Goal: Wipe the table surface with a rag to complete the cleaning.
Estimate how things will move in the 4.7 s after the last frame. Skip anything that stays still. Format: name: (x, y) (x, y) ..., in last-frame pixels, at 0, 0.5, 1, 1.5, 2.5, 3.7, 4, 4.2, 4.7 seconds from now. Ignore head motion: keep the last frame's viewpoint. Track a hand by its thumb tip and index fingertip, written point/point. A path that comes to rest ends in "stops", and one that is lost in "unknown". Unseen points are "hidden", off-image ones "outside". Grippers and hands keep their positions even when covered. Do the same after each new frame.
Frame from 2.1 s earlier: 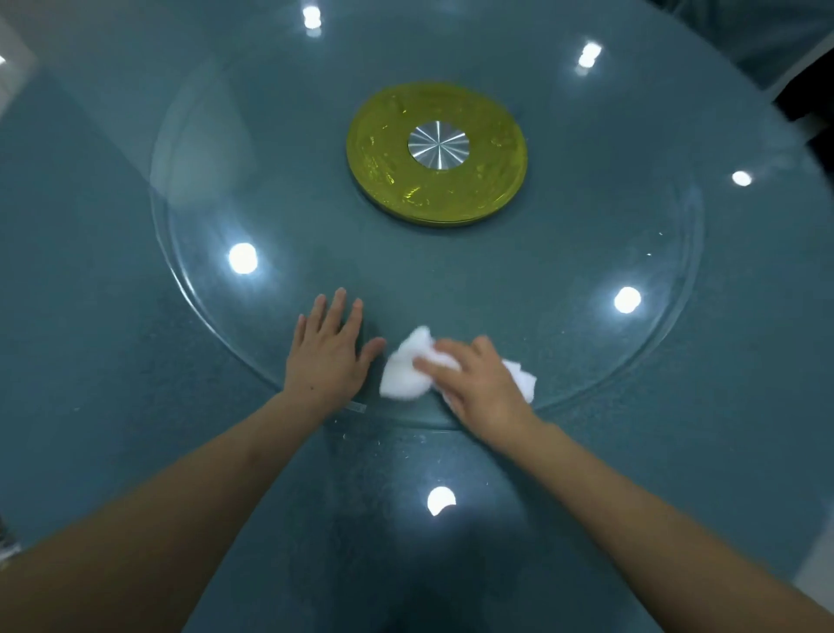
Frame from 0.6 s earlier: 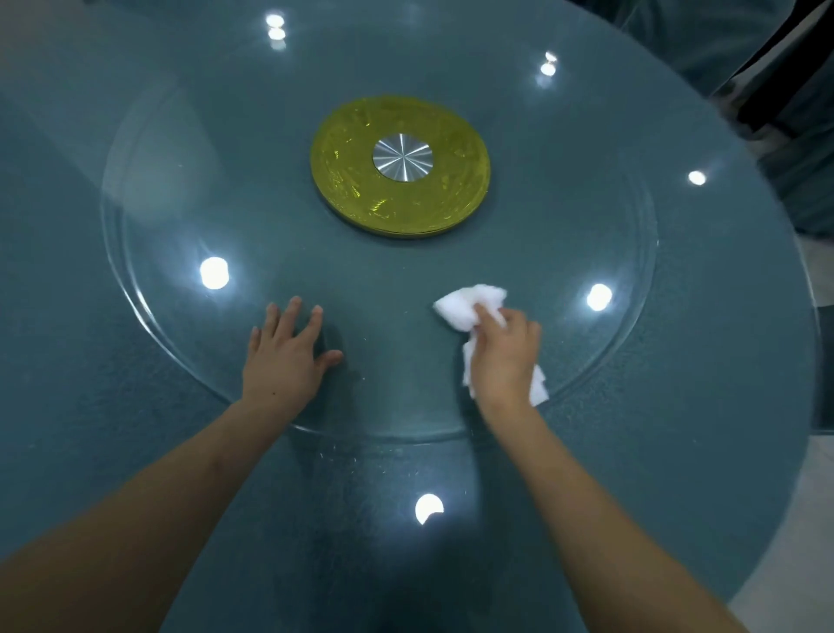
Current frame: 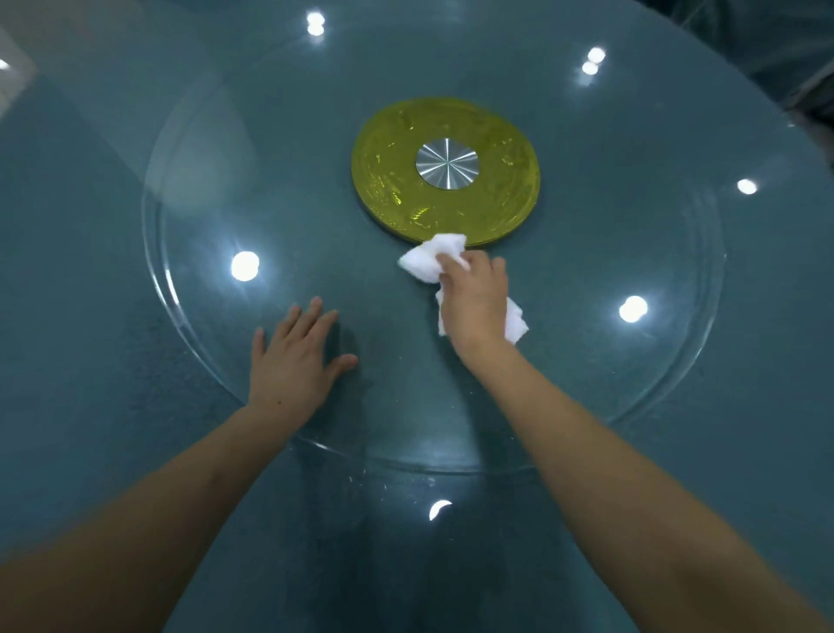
white rag: (455, 281) (461, 269) (470, 390) (479, 502) (410, 368) (417, 473) (544, 425) (536, 402) (550, 384)
glass turntable with yellow hub: (447, 171) (445, 171) (446, 175) (447, 178) (440, 176) (425, 169) (441, 168) (447, 168) (452, 170)
left hand: (351, 351)/(329, 307) (336, 349)/(336, 309) (326, 371)/(337, 348) (328, 401)/(341, 364) (292, 398)/(316, 364) (242, 431)/(263, 409) (321, 450)/(353, 399) (330, 461)/(361, 401) (370, 427)/(359, 383)
right hand: (452, 282)/(446, 268) (463, 262)/(453, 255) (476, 375)/(458, 361) (478, 475)/(456, 462) (417, 350)/(410, 332) (415, 482)/(386, 449) (552, 409)/(533, 385) (530, 396)/(524, 368) (547, 369)/(548, 344)

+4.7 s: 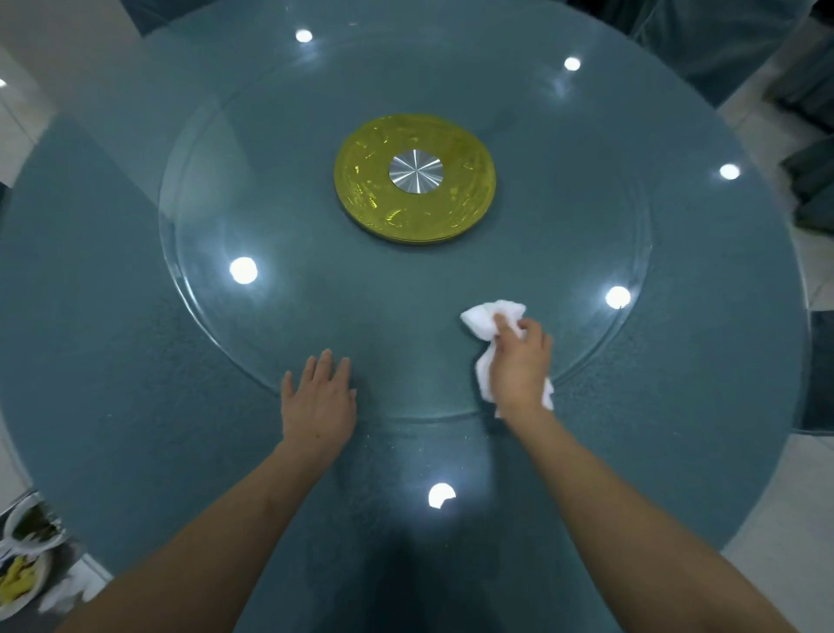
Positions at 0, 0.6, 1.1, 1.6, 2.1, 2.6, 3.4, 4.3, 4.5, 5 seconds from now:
white rag: (499, 350) (446, 370) (460, 369) (458, 360) (457, 356) (460, 327) (461, 315) (528, 324) (559, 331) (541, 385)
left hand: (353, 387)/(344, 354) (401, 386)/(374, 338) (426, 384)/(396, 328) (402, 377)/(373, 322) (397, 380)/(369, 319) (397, 383)/(368, 321) (398, 372)/(373, 322) (381, 369)/(362, 320) (383, 383)/(370, 343) (358, 411)/(363, 375)
right hand: (496, 338)/(498, 318) (439, 369)/(433, 344) (458, 381)/(443, 346) (454, 377)/(436, 341) (454, 372)/(438, 334) (457, 344)/(449, 307) (459, 311)/(442, 304) (534, 313)/(519, 301) (565, 327)/(553, 311) (547, 376)/(534, 359)

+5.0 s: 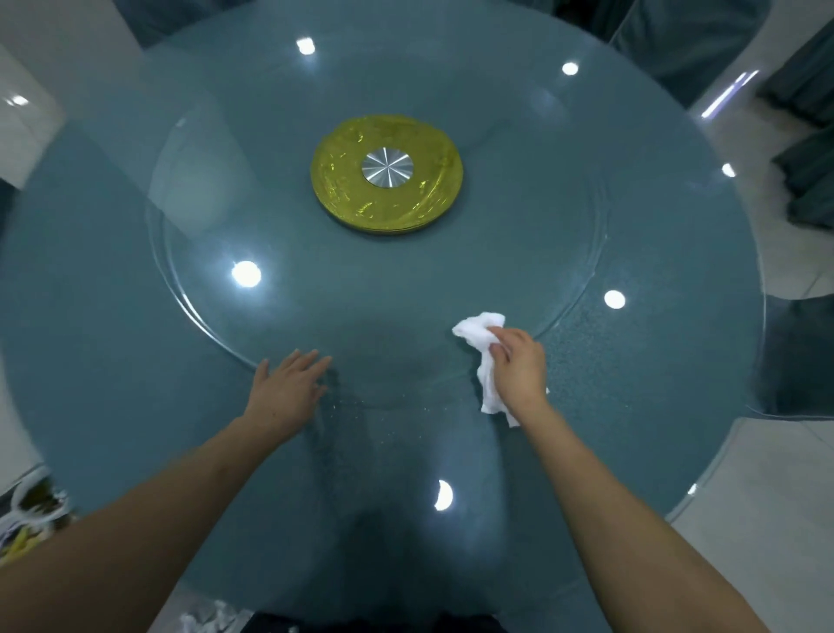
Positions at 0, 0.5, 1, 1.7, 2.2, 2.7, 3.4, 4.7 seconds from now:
white rag: (493, 362) (508, 447) (480, 428) (361, 432) (248, 496) (250, 408) (263, 592) (125, 425)
left hand: (320, 384)/(327, 353) (321, 437)/(331, 407) (259, 474)/(269, 445) (185, 503)/(195, 473) (140, 553)/(149, 518) (115, 555)/(126, 526) (128, 630)/(139, 592) (30, 610)/(48, 573)
right hand: (498, 353)/(487, 337) (520, 435)/(518, 417) (475, 416)/(480, 401) (348, 424)/(351, 406) (247, 496)/(236, 485) (248, 399)/(238, 391) (257, 574)/(240, 576) (110, 412)/(107, 405)

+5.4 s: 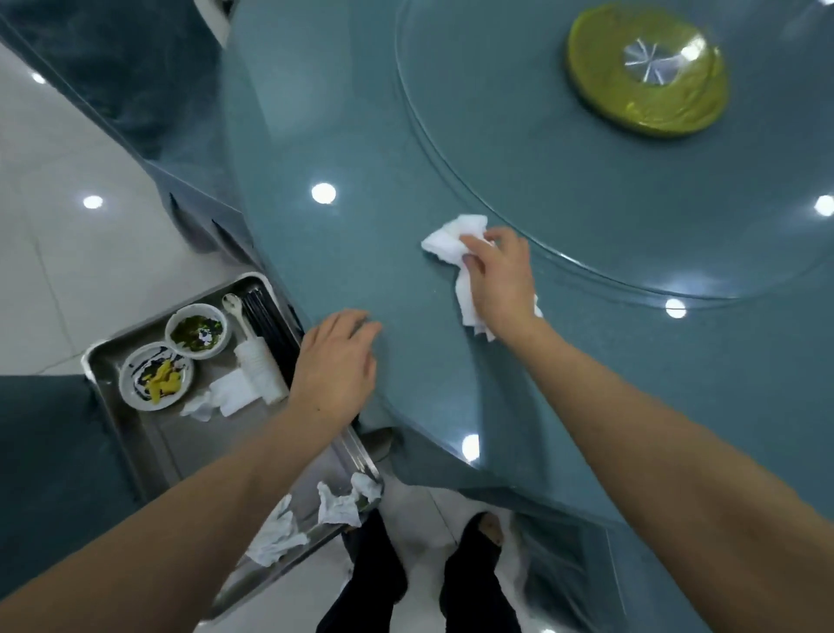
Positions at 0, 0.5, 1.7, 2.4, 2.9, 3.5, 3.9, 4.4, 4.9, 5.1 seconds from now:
white rag: (470, 270) (642, 367) (478, 327) (500, 324) (519, 337) (562, 313) (554, 302) (509, 336) (481, 335) (475, 404)
left hand: (360, 358)/(371, 332) (445, 338)/(460, 316) (370, 305)/(378, 289) (367, 307)/(376, 294) (373, 306)/(377, 290) (376, 308)/(380, 290) (377, 308)/(378, 290) (378, 306)/(380, 289) (372, 307)/(379, 292) (374, 334)/(381, 319)
right hand: (470, 260)/(463, 245) (658, 349)/(664, 332) (475, 307)/(462, 300) (505, 313)/(485, 304) (524, 323)/(510, 312) (550, 297)/(576, 272) (535, 278)/(554, 263) (495, 329)/(480, 304) (468, 335)/(455, 318) (456, 409)/(441, 393)

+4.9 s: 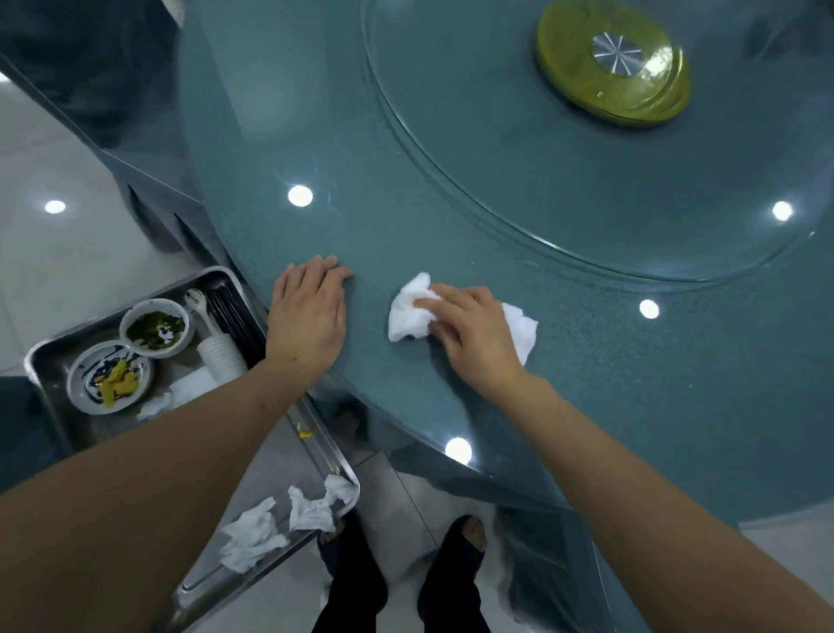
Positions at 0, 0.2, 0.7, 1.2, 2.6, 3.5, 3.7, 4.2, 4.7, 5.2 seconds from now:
white rag: (450, 320) (445, 392) (589, 413) (586, 340) (641, 349) (764, 344) (634, 343) (538, 339) (569, 395) (627, 437)
left hand: (333, 294)/(341, 278) (336, 322)/(344, 307) (404, 376)/(409, 368) (383, 297)/(383, 279) (551, 342)/(540, 319) (561, 343)/(546, 318) (545, 335)/(540, 313) (451, 366)/(440, 348) (408, 407)/(418, 388) (427, 434)/(436, 412)
right hand: (436, 320)/(423, 304) (425, 398)/(408, 382) (590, 370)/(581, 361) (565, 331)/(574, 301) (633, 359)/(625, 326) (749, 341)/(748, 316) (635, 349)/(620, 323) (527, 348)/(516, 319) (557, 387)/(555, 362) (609, 427)/(612, 400)

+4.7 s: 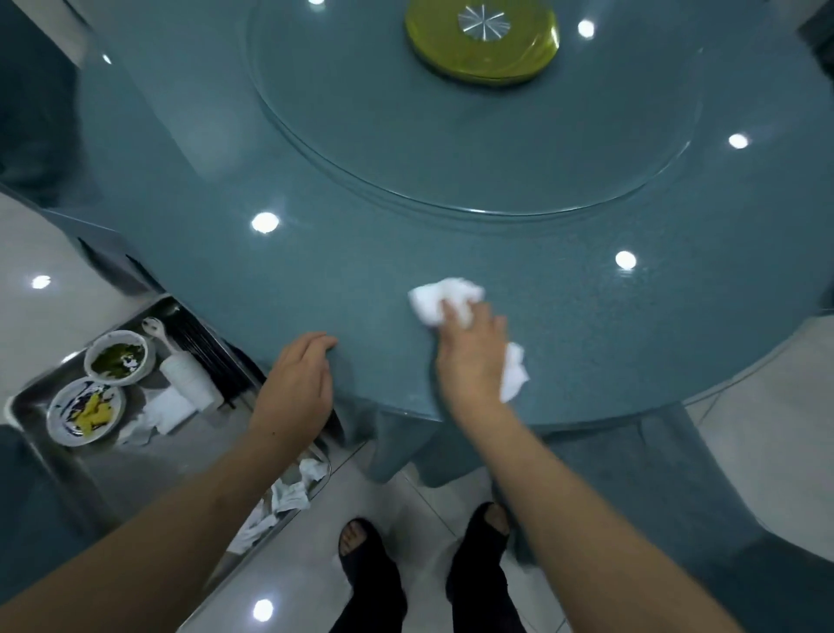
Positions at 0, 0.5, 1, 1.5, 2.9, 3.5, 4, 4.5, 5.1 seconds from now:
white rag: (465, 329) (521, 355) (669, 327) (702, 301) (619, 512) outside outside outside outside
left hand: (318, 365)/(328, 348) (337, 384)/(346, 366) (450, 376)/(454, 363) (575, 338)/(550, 288) (494, 454)/(483, 418) outside outside outside outside
right hand: (451, 324)/(449, 304) (504, 350)/(504, 326) (666, 322)/(658, 301) (701, 292)/(703, 258) (626, 497)/(603, 474) outside outside outside outside

